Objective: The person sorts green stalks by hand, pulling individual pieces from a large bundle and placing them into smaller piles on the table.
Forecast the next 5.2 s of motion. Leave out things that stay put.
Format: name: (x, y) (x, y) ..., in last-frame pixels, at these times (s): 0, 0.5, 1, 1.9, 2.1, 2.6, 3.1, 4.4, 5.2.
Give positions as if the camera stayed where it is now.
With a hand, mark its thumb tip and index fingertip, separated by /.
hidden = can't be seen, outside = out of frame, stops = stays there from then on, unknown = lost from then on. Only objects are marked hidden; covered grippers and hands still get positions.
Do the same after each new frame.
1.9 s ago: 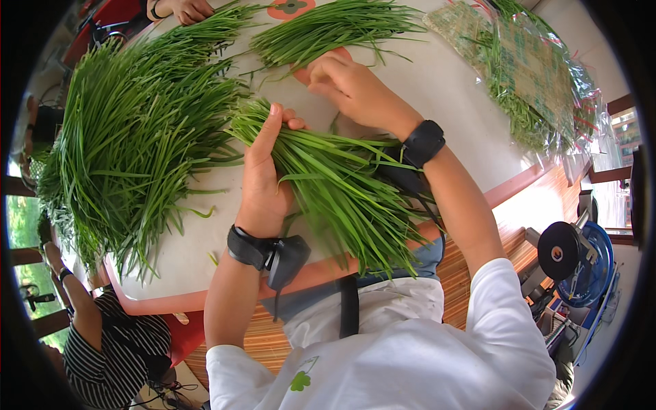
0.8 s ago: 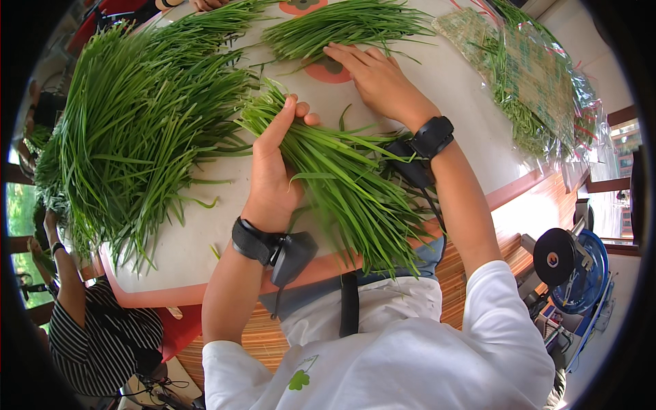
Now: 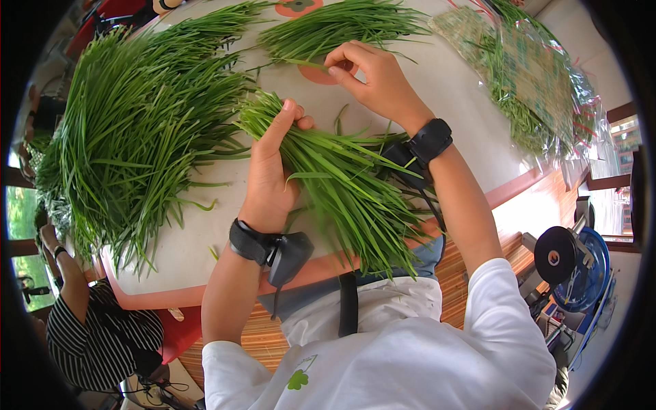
left hand: (286, 101)/(294, 108) (292, 105)/(299, 112) (296, 104)/(298, 107) (289, 104)/(301, 108) (288, 102)/(302, 108) (290, 104)/(297, 120) (289, 103)/(296, 118) (284, 104)/(291, 112) (287, 100)/(302, 94)
right hand: (334, 71)/(333, 66) (315, 124)/(313, 114) (350, 81)/(318, 69) (313, 115)/(308, 111) (316, 95)/(307, 88) (324, 90)/(318, 67) (337, 63)/(337, 56) (340, 79)/(331, 68) (358, 84)/(349, 84)

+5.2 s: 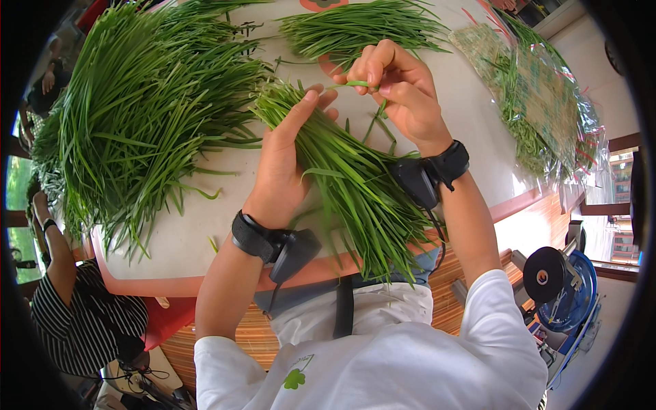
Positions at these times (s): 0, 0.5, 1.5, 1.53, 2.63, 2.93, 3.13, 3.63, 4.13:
bunch of green chive stalks: (336, 166) (337, 165) (323, 148) (324, 148) (329, 159) stops
single green chive stalk: (375, 100) (357, 83) (371, 62) (372, 61) (342, 61) hidden hidden hidden hidden
left hand: (308, 95)/(322, 91) (317, 101)/(315, 97) (280, 94)/(275, 89) (278, 94)/(273, 88) (298, 90)/(297, 81) (289, 89)/(311, 88) (275, 90)/(293, 91) (288, 92)/(293, 101) (294, 88)/(299, 93)
right hand: (383, 88)/(376, 87) (356, 89)/(341, 56) (465, 44)/(459, 32) (476, 46)/(470, 35) (337, 74)/(339, 48) (309, 119)/(301, 82) (341, 97)/(320, 65) (366, 81)/(370, 74) (332, 98)/(326, 87)

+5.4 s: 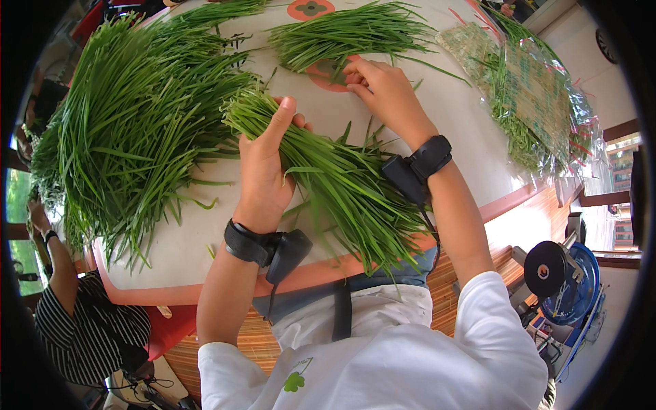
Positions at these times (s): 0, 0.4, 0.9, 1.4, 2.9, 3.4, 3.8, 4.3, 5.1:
left hand: (285, 102)/(290, 108) (287, 104)/(298, 101) (280, 102)/(278, 100) (280, 103)/(284, 106) (277, 102)/(295, 93) (287, 99)/(289, 99) (289, 97)/(292, 99) (291, 99)/(298, 98) (288, 101)/(289, 100)
right hand: (351, 85)/(348, 73) (340, 112)/(327, 108) (356, 81)/(334, 71) (351, 76)/(349, 73) (304, 109)/(307, 106) (337, 82)/(317, 62) (337, 78)/(331, 73) (305, 98)/(302, 94) (328, 53)/(322, 48)

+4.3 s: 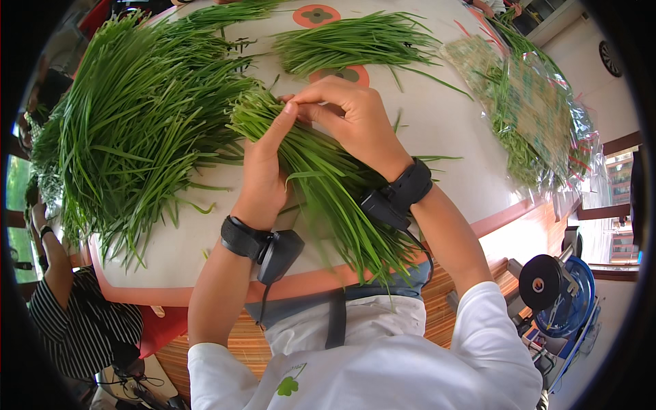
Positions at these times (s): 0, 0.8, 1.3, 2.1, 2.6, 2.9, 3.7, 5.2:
left hand: (292, 107)/(299, 107) (288, 110)/(290, 109) (288, 110)/(283, 103) (290, 103)/(294, 102) stops
right hand: (306, 107)/(302, 103) (331, 61)/(325, 56) (326, 85)/(327, 78) (373, 61)/(368, 47) (365, 56)/(367, 49) (347, 74)/(350, 73) (360, 78)/(354, 75) (353, 86)/(332, 81)

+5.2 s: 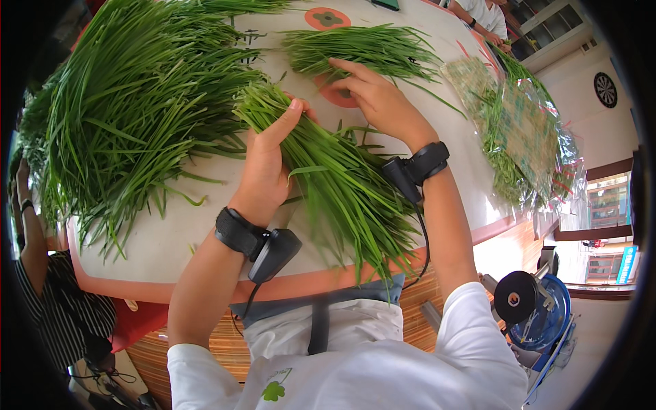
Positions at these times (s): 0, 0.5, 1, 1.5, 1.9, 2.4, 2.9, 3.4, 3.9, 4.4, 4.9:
left hand: (295, 101)/(296, 99) (299, 103)/(298, 100) (302, 101)/(298, 99) (295, 102)/(291, 100) (306, 105)/(305, 98) (308, 115)/(302, 100) (306, 108)/(308, 96) stops
right hand: (357, 93)/(336, 86) (343, 90)/(338, 77) (322, 115)/(316, 106) (348, 89)/(345, 77) (332, 94)/(329, 83) (315, 99)/(324, 93) (316, 107)/(338, 111) (342, 91)/(332, 81) (351, 104)/(329, 76) (346, 92)/(328, 78) (316, 110)/(316, 95)

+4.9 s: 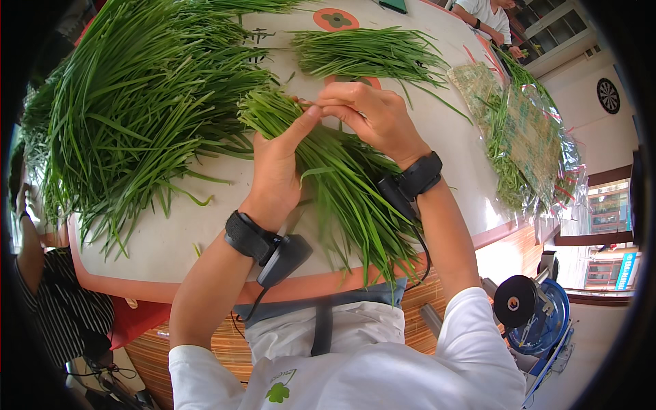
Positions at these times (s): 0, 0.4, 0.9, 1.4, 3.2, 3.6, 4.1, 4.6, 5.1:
right hand: (326, 111)/(326, 96) (357, 97)/(333, 74) (354, 92)/(340, 70) (368, 68)/(371, 63) (331, 98)/(336, 85) (360, 94)/(352, 83) (330, 107)/(325, 101) (349, 91)/(328, 77) (352, 93)/(326, 78)

